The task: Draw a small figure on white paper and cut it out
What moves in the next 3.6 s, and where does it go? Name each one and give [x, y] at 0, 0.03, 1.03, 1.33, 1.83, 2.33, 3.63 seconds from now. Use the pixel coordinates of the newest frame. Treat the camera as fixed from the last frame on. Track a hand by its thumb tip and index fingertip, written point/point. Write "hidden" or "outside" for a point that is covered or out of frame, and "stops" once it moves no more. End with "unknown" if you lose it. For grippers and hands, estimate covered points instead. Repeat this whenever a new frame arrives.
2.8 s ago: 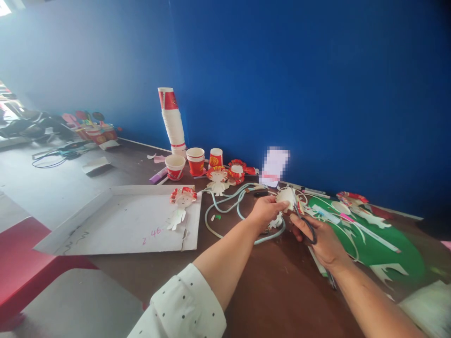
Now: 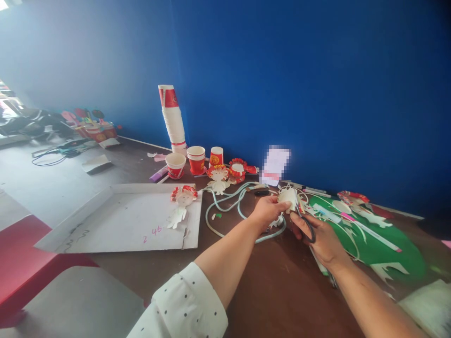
black-handled scissors: hidden hidden [292, 221] [316, 211] [318, 210] [312, 211] [316, 210]
white paper figure cutout: [288, 198] [288, 198] [268, 185] [280, 192] [294, 201] [291, 207] [288, 203]
left hand: [295, 201]/[289, 206] [295, 201]/[289, 206] [273, 188]/[271, 192] [283, 196]/[280, 198] [297, 209]/[295, 209] [296, 210]/[293, 211] [292, 203]/[287, 205]

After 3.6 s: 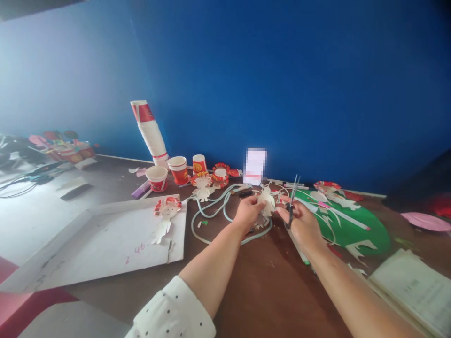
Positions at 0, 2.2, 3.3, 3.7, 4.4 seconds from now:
black-handled scissors: [291, 204] [271, 219] [275, 216] [278, 214] [279, 214]
white paper figure cutout: [267, 201] [255, 197] [261, 197] stops
left hand: [270, 200]/[268, 203] [256, 193]/[255, 197] [263, 197]/[261, 191] [268, 199]/[265, 194] [269, 198]/[263, 189]
right hand: [277, 207]/[280, 198] [261, 223]/[261, 220] [264, 218]/[262, 218] [268, 214]/[271, 223] [269, 215]/[275, 225]

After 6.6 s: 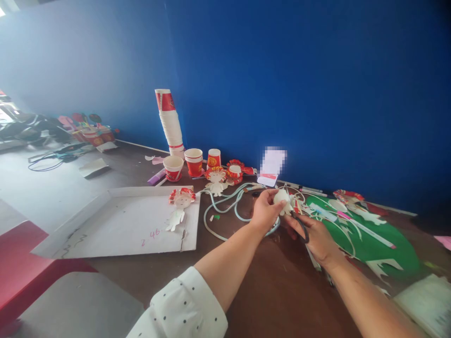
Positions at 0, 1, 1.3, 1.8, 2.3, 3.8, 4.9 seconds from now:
black-handled scissors: [296, 219] [295, 219] [295, 219] [295, 219] [294, 219] [313, 208] [313, 209]
white paper figure cutout: [283, 201] [282, 200] [283, 201] [283, 200] [275, 196] [288, 209] [289, 207]
left hand: [287, 201]/[279, 191] [286, 201]/[278, 191] [287, 201]/[279, 192] [287, 201]/[279, 192] [276, 193]/[268, 186] [293, 210]/[290, 207] [293, 208]/[288, 206]
right hand: [283, 218]/[288, 230] [282, 217]/[282, 225] [282, 218]/[281, 223] [281, 217]/[282, 224] [281, 219]/[279, 214] [295, 212]/[298, 200] [297, 209]/[296, 204]

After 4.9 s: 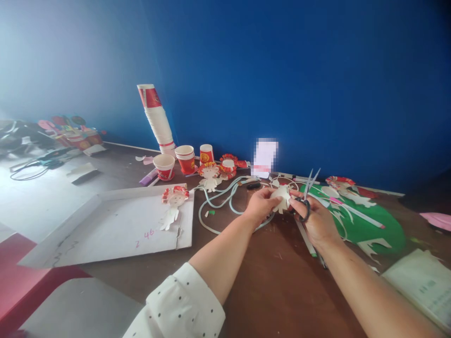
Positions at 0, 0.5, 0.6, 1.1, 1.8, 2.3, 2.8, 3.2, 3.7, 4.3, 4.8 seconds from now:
black-handled scissors: [305, 197] [305, 197] [305, 197] [306, 198] [313, 196] [284, 211] [283, 207] [287, 206] stops
white paper figure cutout: [282, 197] [283, 200] [284, 201] [290, 196] [280, 187] [264, 175] [275, 179] stops
left hand: [285, 197]/[281, 196] [286, 200]/[284, 197] [286, 201]/[284, 197] [289, 201]/[279, 199] [277, 192]/[272, 194] [266, 182]/[261, 184] [275, 186]/[269, 188] [282, 190]/[275, 193] stops
right hand: [290, 198]/[289, 193] [289, 201]/[292, 190] [290, 201]/[293, 190] [291, 201]/[295, 189] [295, 195]/[303, 193] [272, 211]/[275, 212] [271, 212]/[272, 211] [275, 206]/[274, 209] [276, 204]/[276, 212] stops

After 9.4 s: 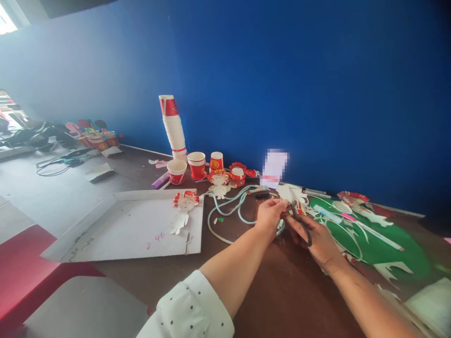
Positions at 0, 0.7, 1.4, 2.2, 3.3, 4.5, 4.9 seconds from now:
right hand: [287, 217]/[284, 222] [286, 218]/[287, 225] [285, 219]/[285, 225] [285, 218]/[290, 230] [288, 220]/[295, 232] [284, 222]/[287, 228] [285, 222]/[294, 236]

